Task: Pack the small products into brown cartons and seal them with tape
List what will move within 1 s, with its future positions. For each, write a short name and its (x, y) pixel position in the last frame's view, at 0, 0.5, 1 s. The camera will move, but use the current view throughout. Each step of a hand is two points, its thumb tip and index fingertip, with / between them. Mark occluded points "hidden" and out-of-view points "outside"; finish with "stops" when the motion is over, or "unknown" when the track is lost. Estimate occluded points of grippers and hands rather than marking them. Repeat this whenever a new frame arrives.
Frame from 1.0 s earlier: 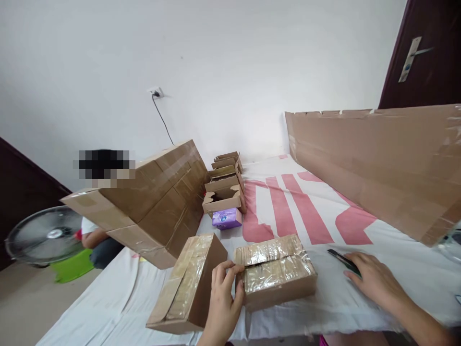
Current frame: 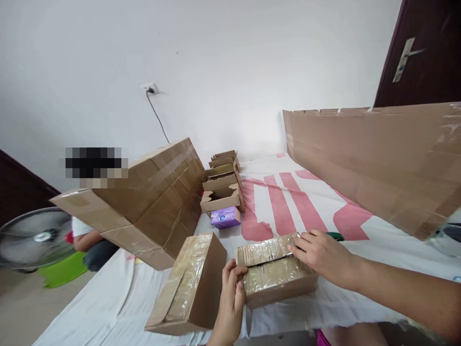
green utility knife: (317, 244) (345, 243) (365, 243)
left hand: (239, 279)/(246, 272) (243, 277)/(251, 270) (244, 275)/(253, 264)
right hand: (299, 249)/(292, 250) (328, 248)/(315, 250) (346, 242)/(324, 240)

